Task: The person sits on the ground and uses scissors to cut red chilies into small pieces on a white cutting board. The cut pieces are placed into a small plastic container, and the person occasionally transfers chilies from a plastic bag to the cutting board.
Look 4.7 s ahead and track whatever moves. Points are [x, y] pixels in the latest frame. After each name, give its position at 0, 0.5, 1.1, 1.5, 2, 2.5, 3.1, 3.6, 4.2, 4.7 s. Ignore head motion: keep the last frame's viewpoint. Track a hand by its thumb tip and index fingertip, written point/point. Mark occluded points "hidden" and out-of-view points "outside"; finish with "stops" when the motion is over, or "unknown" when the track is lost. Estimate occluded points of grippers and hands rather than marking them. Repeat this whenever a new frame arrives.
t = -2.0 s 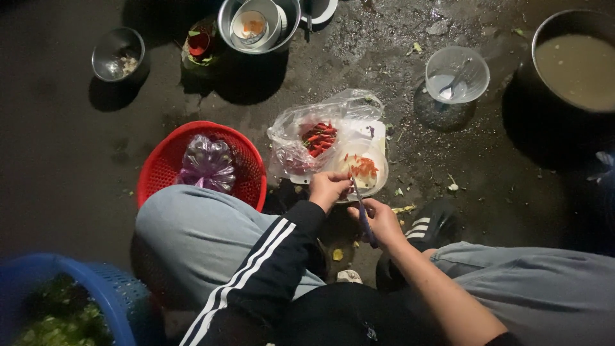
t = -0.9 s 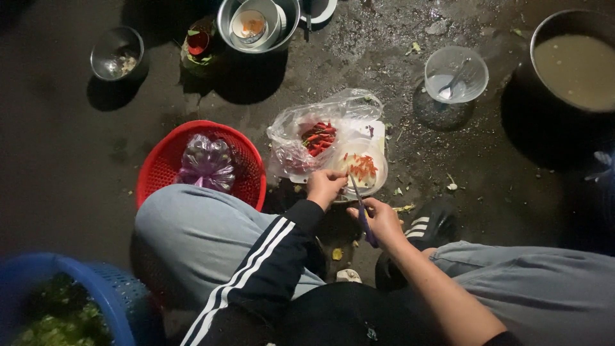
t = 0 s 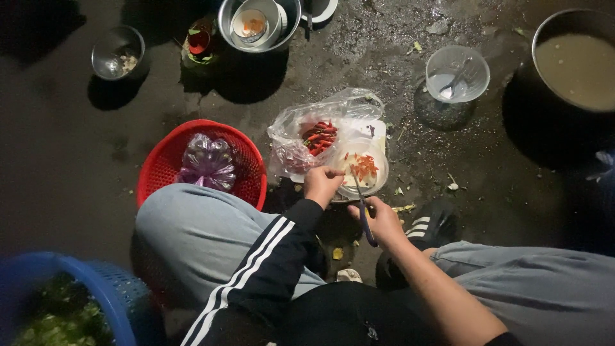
purple-handled scissors: [363, 208] [367, 197] [364, 197] [380, 185] [554, 180] outside outside outside outside outside
orange-red chili: hidden hidden hidden [319, 124] [498, 140] [521, 281] outside outside outside outside
left hand: [342, 179]/[342, 175] [307, 141]/[309, 138] [308, 150]/[309, 146] [324, 140]/[318, 134] [484, 171]/[479, 158] [361, 184]/[362, 174] [360, 193]/[360, 183] [357, 193]/[358, 185] outside outside
right hand: [347, 209]/[359, 206] [352, 201]/[364, 200] [349, 201]/[360, 200] [361, 193]/[374, 177] [517, 192]/[549, 171] outside outside outside outside outside

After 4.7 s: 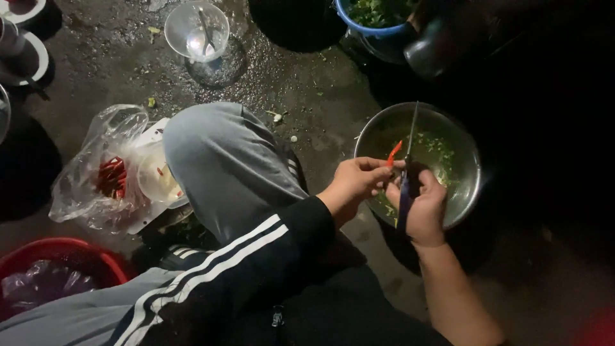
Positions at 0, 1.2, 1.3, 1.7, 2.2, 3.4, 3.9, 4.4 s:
purple-handled scissors: [407, 166] [412, 196] [418, 190] [411, 175] [431, 186] [389, 90] [209, 185] [204, 207]
orange-red chili: [394, 154] [386, 153] [387, 155] [385, 157] [416, 197] hidden [182, 190] [176, 192]
left hand: [392, 169]/[387, 167] [380, 164]/[378, 162] [379, 164]/[378, 163] [391, 172]/[363, 152] [384, 177]/[373, 152] [117, 241]/[120, 231] [188, 198]/[197, 196] [182, 199]/[179, 194]
right hand: [387, 185]/[399, 165] [403, 212]/[410, 188] [405, 207]/[412, 183] [384, 187]/[396, 174] [428, 198]/[432, 191] [386, 112]/[366, 58] [193, 206]/[200, 189] [181, 217]/[200, 207]

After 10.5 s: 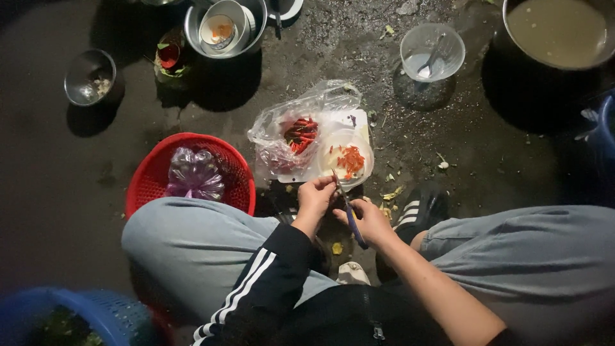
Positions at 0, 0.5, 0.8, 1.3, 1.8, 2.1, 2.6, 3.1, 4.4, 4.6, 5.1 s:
left hand: [336, 184]/[334, 178] [336, 184]/[335, 178] [333, 185]/[332, 177] [334, 186]/[332, 178] [335, 183]/[333, 178] [336, 184]/[334, 178] [333, 184]/[332, 179] [336, 183]/[333, 179] [299, 152]/[300, 150] [292, 147]/[292, 147] [301, 156]/[300, 152]
right hand: [335, 212]/[345, 210] [337, 211]/[345, 213] [334, 214]/[346, 208] [341, 215]/[347, 206] [334, 212]/[346, 210] [335, 211]/[346, 210] [332, 214]/[345, 211] [335, 213]/[348, 212] [341, 203]/[352, 201] [341, 203]/[351, 200] [331, 205]/[333, 203]

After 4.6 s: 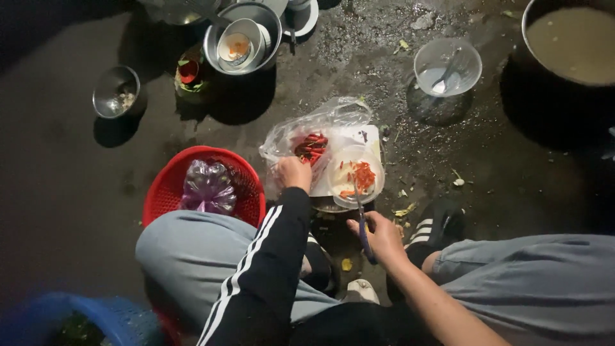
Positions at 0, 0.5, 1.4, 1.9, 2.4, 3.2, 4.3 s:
red chili: [307, 159] [311, 170] [344, 192] stops
left hand: [302, 163]/[302, 163] [310, 174]/[309, 169] [345, 200]/[343, 189] stops
right hand: [348, 223]/[360, 220] [338, 225]/[340, 222] [345, 221]/[346, 224] [342, 224]/[347, 226] stops

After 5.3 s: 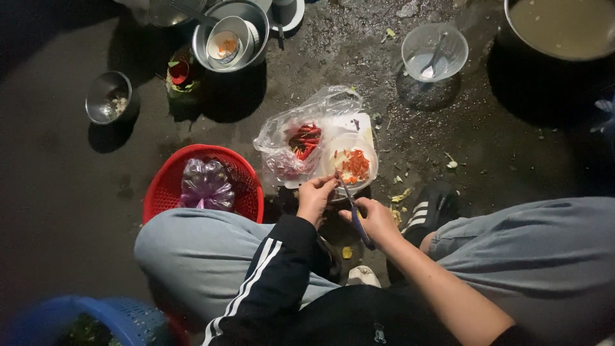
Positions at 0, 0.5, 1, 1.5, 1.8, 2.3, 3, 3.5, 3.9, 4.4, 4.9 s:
red chili: hidden hidden hidden hidden hidden hidden hidden [297, 138] [328, 157] [339, 178] [340, 179]
left hand: [339, 180]/[337, 177] [337, 181]/[334, 178] [336, 184]/[333, 180] [333, 183]/[330, 178] [332, 183]/[330, 178] [331, 189]/[329, 186] [305, 155]/[306, 153] [298, 144]/[293, 141] [326, 162]/[324, 152] [341, 188]/[337, 174] [345, 189]/[340, 174]

